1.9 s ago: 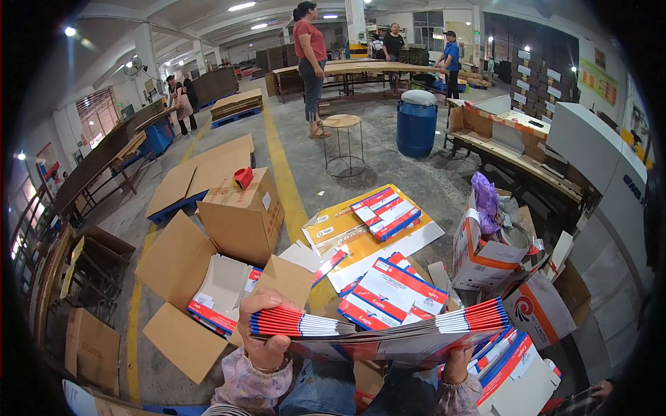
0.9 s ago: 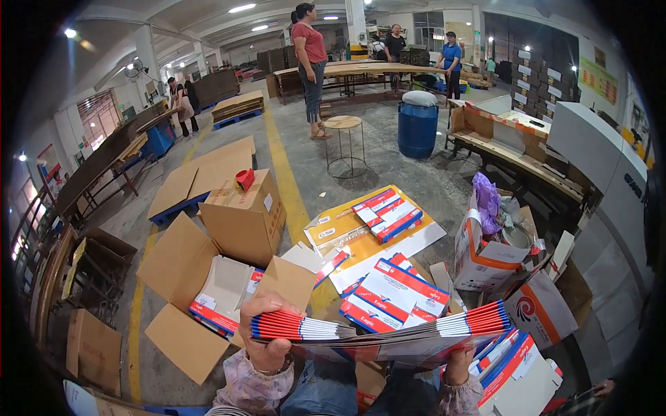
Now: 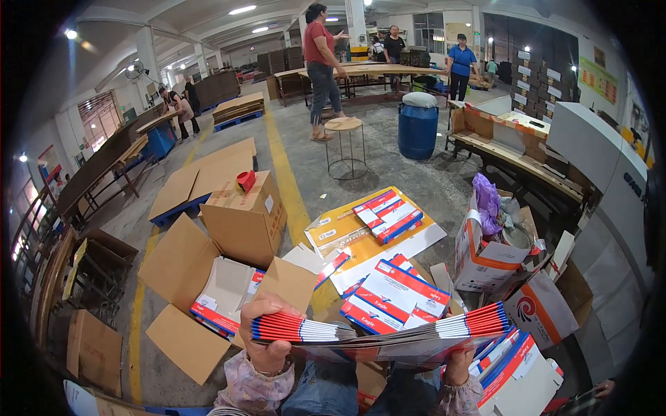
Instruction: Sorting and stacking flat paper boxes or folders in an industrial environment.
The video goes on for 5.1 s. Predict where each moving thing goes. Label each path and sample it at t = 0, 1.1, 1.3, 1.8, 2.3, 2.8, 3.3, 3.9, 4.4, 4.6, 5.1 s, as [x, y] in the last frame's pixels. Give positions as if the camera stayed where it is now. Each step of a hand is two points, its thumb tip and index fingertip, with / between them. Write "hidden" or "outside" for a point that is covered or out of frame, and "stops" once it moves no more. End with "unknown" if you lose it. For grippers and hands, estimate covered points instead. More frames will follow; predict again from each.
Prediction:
stack of flat red, white and blue Eagle boxes: [380, 340] [378, 306] [354, 313] [255, 322] [225, 296] [233, 291] stops
stack of flat red, white and blue Eagle boxes: [395, 298] [395, 298] [395, 298] [395, 298] [395, 298] [394, 305] [391, 311] [386, 314] [394, 300] [405, 278] [441, 356]
left hand: [285, 349]/[274, 302] [324, 336]/[311, 306] [304, 320]/[300, 307] [215, 290]/[206, 296] [193, 268]/[187, 270] [248, 292]/[242, 275] [360, 328]/[355, 334] [353, 307]/[355, 313] [358, 257]/[360, 262] [357, 230]/[358, 234] [383, 315]/[396, 320]
right hand: [457, 348]/[458, 321] [480, 290]/[470, 281] [446, 285]/[440, 282] [281, 307]/[283, 312] [240, 289]/[241, 287] [400, 303]/[411, 297] [412, 295]/[427, 280] [412, 292]/[426, 288] [421, 270]/[415, 283] [441, 247]/[433, 260] [502, 353]/[510, 342]

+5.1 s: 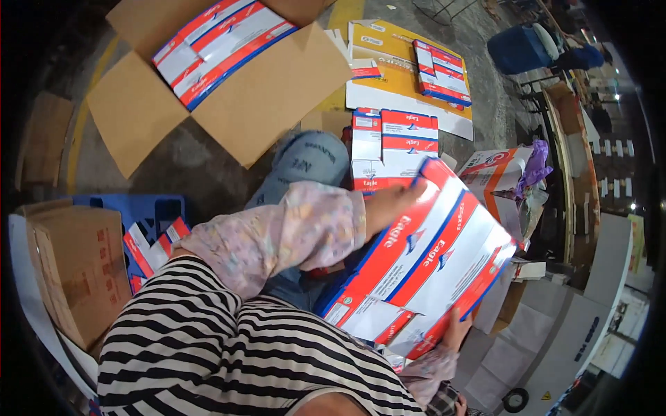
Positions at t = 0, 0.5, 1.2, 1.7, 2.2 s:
stack of flat red, white and blue Eagle boxes: [418, 265] [419, 283] [426, 283] [432, 290] hidden
left hand: [421, 190]/[418, 200] [417, 265]/[408, 227] [401, 193]/[394, 195] [378, 165]/[350, 159] [367, 169]/[363, 160]
right hand: [455, 307]/[462, 301] [446, 319]/[444, 315] [459, 302]/[454, 301] [457, 308]/[448, 306] unknown

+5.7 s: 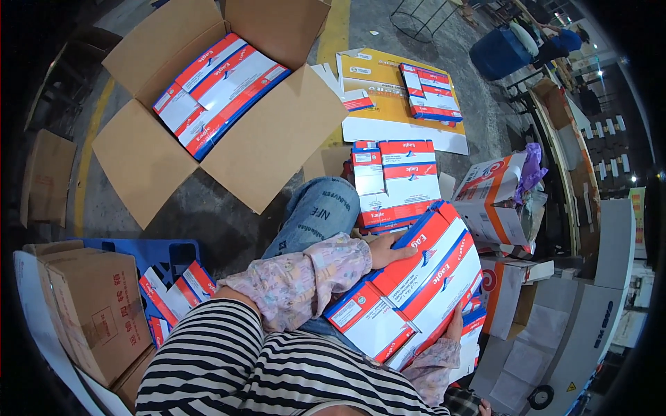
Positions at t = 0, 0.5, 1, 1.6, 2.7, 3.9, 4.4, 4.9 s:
stack of flat red, white and blue Eagle boxes: [408, 289] [409, 288] [406, 288] [413, 290] [408, 303] [434, 340] [416, 266] [366, 277]
left hand: [419, 250]/[415, 239] [420, 247]/[414, 238] [410, 247]/[404, 225] [407, 238]/[403, 229] [403, 222]/[402, 217] [425, 376]/[487, 324] [350, 214]/[367, 186] [323, 264]/[316, 250]

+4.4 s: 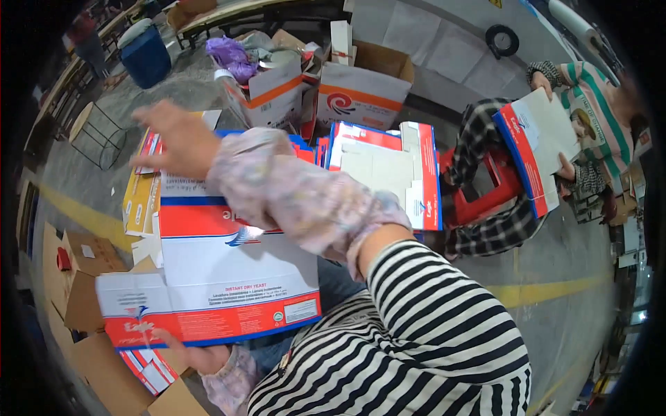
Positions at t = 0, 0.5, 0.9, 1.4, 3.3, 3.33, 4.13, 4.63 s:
stack of flat red, white and blue Eagle boxes: [234, 250] [246, 292] [239, 292] [243, 282] [236, 280] [235, 278] [241, 279] [227, 272]
left hand: [153, 333]/[158, 299] [233, 322]/[231, 318] [229, 350]/[207, 350] [231, 342]/[224, 343] [215, 281]/[215, 265] [214, 283]/[211, 256] [188, 241]/[195, 243] [218, 225]/[218, 237]
right hand: [141, 168]/[144, 118] [279, 327]/[233, 310] [275, 326]/[232, 305] [218, 306]/[202, 292] [228, 271]/[219, 262] [230, 273]/[221, 263] [234, 278]/[227, 277] [228, 276]/[226, 274]

